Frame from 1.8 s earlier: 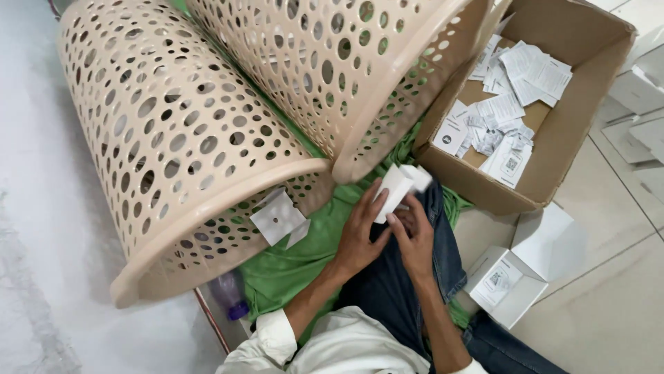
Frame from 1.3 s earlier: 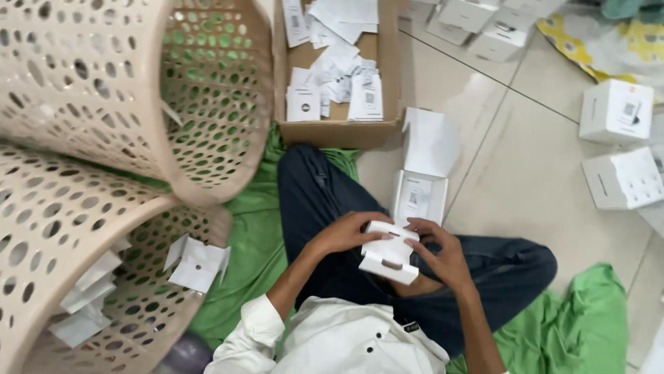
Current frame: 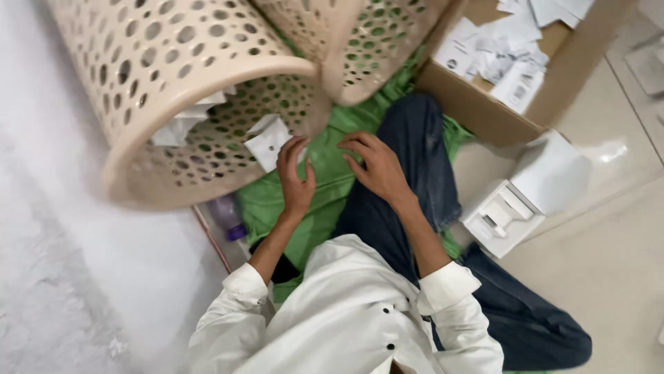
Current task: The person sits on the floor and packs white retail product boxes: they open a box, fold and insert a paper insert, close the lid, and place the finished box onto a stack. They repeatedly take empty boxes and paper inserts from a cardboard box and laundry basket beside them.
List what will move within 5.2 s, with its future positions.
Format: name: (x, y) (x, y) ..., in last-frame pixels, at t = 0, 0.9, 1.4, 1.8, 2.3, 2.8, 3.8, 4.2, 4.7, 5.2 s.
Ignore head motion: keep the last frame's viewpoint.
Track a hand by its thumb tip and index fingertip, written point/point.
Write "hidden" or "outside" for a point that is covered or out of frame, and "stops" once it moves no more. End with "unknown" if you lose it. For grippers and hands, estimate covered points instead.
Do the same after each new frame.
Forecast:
white product box: (506, 213) (506, 213) (506, 213) (506, 213) (506, 213) (506, 213) (512, 226) (511, 225) (542, 237) (531, 241)
white paper insert with hole: (272, 142) (354, 161) (446, 210) (471, 280) (514, 234) (524, 232) (519, 230) (519, 230) hidden hidden
left hand: (311, 158)/(314, 143) (282, 147)/(278, 127) (427, 206)/(450, 187) (471, 282)/(501, 260) (497, 227)/(523, 200) (510, 221)/(532, 196) (480, 224)/(525, 183) (554, 212)/(548, 180) (521, 223)/(567, 196) (507, 236)/(562, 200)
right hand: (347, 158)/(342, 148) (358, 192)/(363, 176) (429, 257)/(442, 257) (505, 320)/(529, 294) (536, 275)/(574, 242) (539, 264)/(573, 236) (496, 249)/(564, 224) (550, 220)/(583, 219) (566, 248)/(591, 233) (522, 262)/(595, 254)

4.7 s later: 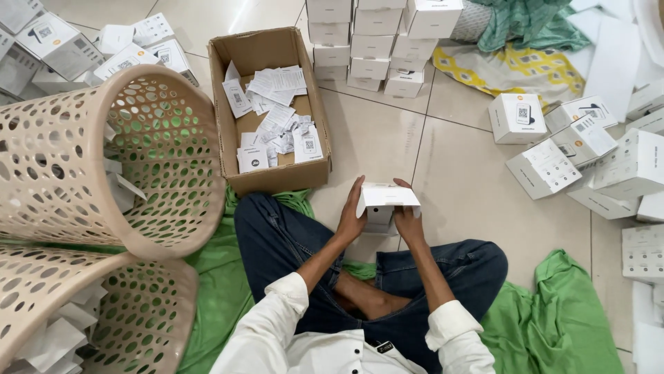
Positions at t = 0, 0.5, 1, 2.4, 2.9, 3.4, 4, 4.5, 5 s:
white product box: (385, 206) (379, 216) (371, 217) (377, 209) (384, 196) (384, 211) outside outside outside
left hand: (368, 210)/(363, 176) (366, 226)/(360, 181) (335, 207)/(369, 189) (359, 226)/(350, 210) (370, 193)/(360, 178) (360, 241)/(359, 207) (447, 59)/(438, 19) (399, 201)/(394, 172) (425, 261)/(434, 236)
right hand: (398, 200)/(395, 180) (385, 233)/(401, 192) (420, 218)/(395, 191) (386, 239)/(396, 223) (407, 199)/(410, 191) (396, 232)/(403, 222) (506, 17)/(504, 17) (406, 179)/(415, 161) (449, 267)/(451, 250)

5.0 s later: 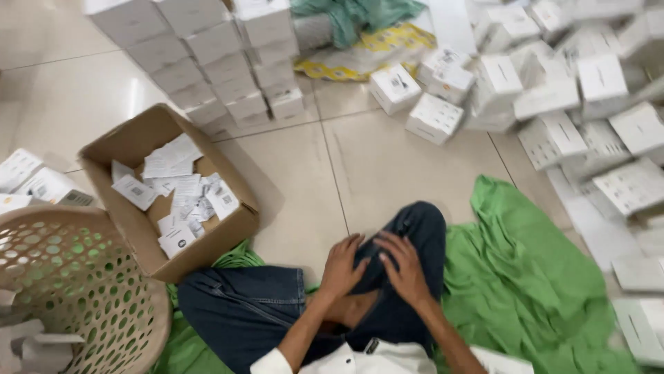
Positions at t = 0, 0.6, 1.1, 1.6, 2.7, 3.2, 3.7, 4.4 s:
white product box: hidden outside outside (566, 342) (315, 243) (317, 231) (323, 238) (305, 231)
left hand: (366, 261)/(361, 236) (587, 369)/(625, 353) outside (543, 321)/(543, 289) (312, 281)/(301, 266) (318, 256)/(315, 254) (317, 269)/(311, 272) (297, 229)/(279, 207)
right hand: (382, 257)/(377, 241) outside outside outside (330, 255)/(333, 247) (328, 240)/(342, 217) (339, 236)/(338, 225) (341, 240)/(337, 233)

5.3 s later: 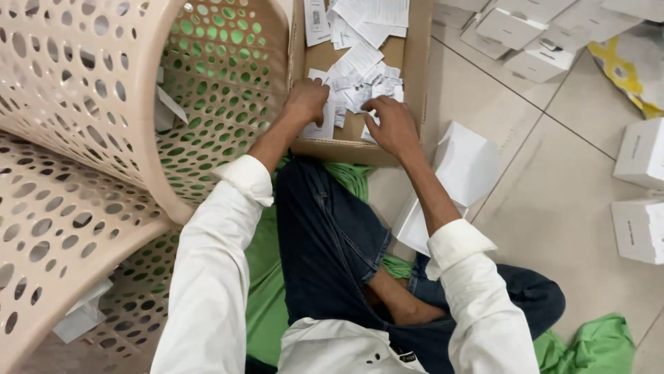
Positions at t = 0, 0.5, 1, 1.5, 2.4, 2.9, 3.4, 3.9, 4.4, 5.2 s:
Jio logo leaflet: (320, 116) (332, 123) (373, 85) (379, 91) (393, 76) (386, 92) hidden hidden hidden hidden
QR code leaflet: (316, 21) (316, 21) (316, 21) (316, 21) (360, 31) (367, 53) (400, 81) (392, 91) (408, 211) (420, 214)
left hand: (316, 123)/(322, 97) (334, 107)/(332, 101) (352, 89)/(353, 82) (324, 93)/(325, 55) (345, 42)/(344, 31) (349, 60)/(346, 51) (349, 58)/(346, 51) (355, 68)/(354, 61) (416, 214)/(417, 208) (436, 233)/(427, 203)
right hand: (365, 113)/(363, 108) (362, 109)/(367, 97) (384, 91)/(382, 89) (388, 90)/(396, 101) (394, 87)/(391, 79) (402, 87)/(399, 78) (409, 87)/(435, 67) (414, 92)/(438, 65) (464, 231)/(483, 218) (444, 257)/(456, 239)

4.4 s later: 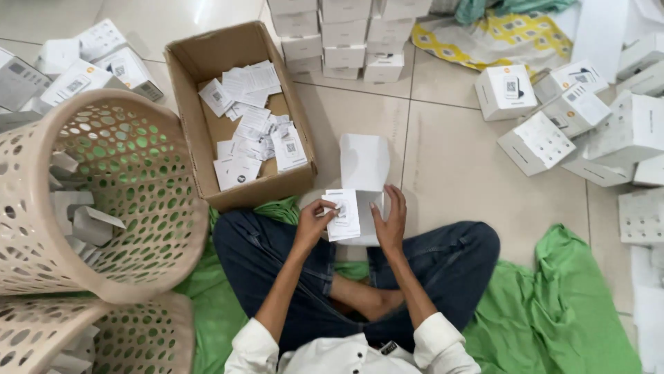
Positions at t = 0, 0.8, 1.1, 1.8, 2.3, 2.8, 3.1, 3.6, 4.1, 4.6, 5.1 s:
QR code leaflet: (341, 214) (364, 217) (360, 217) (355, 222) (355, 222) (355, 222) (355, 222) (355, 222) (355, 222) (355, 222) hidden
folded white slotted insert: hidden hidden hidden hidden hidden hidden (183, 224) (352, 263) (368, 258) (355, 213) (351, 210)
left hand: (333, 208)/(332, 204) (372, 222)/(354, 201) (348, 228)/(339, 202) (97, 238)/(91, 233) (91, 227)/(81, 225) (107, 200)/(93, 202) (141, 239)/(132, 229) (313, 255)/(320, 247) (351, 252)/(348, 239) (340, 219)/(339, 208) (272, 254)/(268, 251)
right hand: (370, 203)/(379, 187) (374, 235)/(377, 215) (358, 229)/(365, 209) (169, 250)/(153, 243) (169, 250)/(155, 245) (173, 235)/(158, 235) (195, 221)/(188, 194) (343, 262)/(340, 245) (384, 248)/(380, 230) (369, 218)/(365, 210) (292, 221)/(284, 214)

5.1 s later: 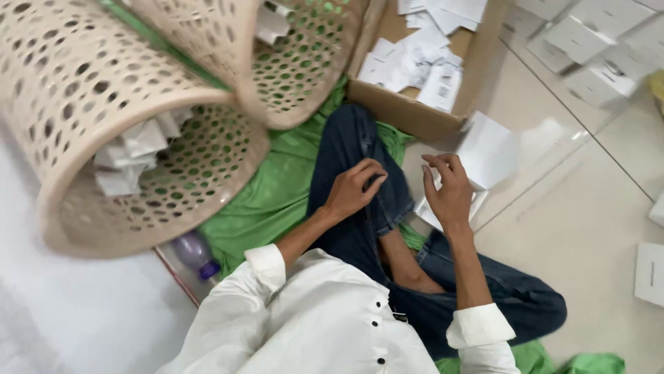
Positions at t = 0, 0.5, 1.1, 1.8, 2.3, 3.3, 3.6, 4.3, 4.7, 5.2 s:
white product box: (456, 197) (456, 197) (456, 197) (456, 197) (456, 197) (456, 197) (456, 197) (461, 198) (474, 200) (470, 209)
white paper insert with hole: hidden hidden (233, 161) (431, 217) (438, 258) (469, 212) (469, 206) (475, 201) (475, 201) hidden
left hand: (384, 179)/(382, 174) (132, 138)/(108, 132) (200, 136)/(197, 126) (414, 231)/(426, 177) (422, 241)/(436, 214) (449, 208)/(466, 177) (446, 207)/(468, 170) (450, 202)/(469, 156) (499, 182)/(500, 147) (460, 200)/(486, 169)
right hand: (427, 168)/(427, 156) (197, 166)/(177, 152) (231, 168)/(236, 107) (445, 233)/(437, 226) (459, 288)/(477, 255) (486, 232)/(504, 204) (483, 228)/(505, 198) (471, 214)/(514, 189) (520, 190)/(537, 183) (494, 217)/(515, 199)

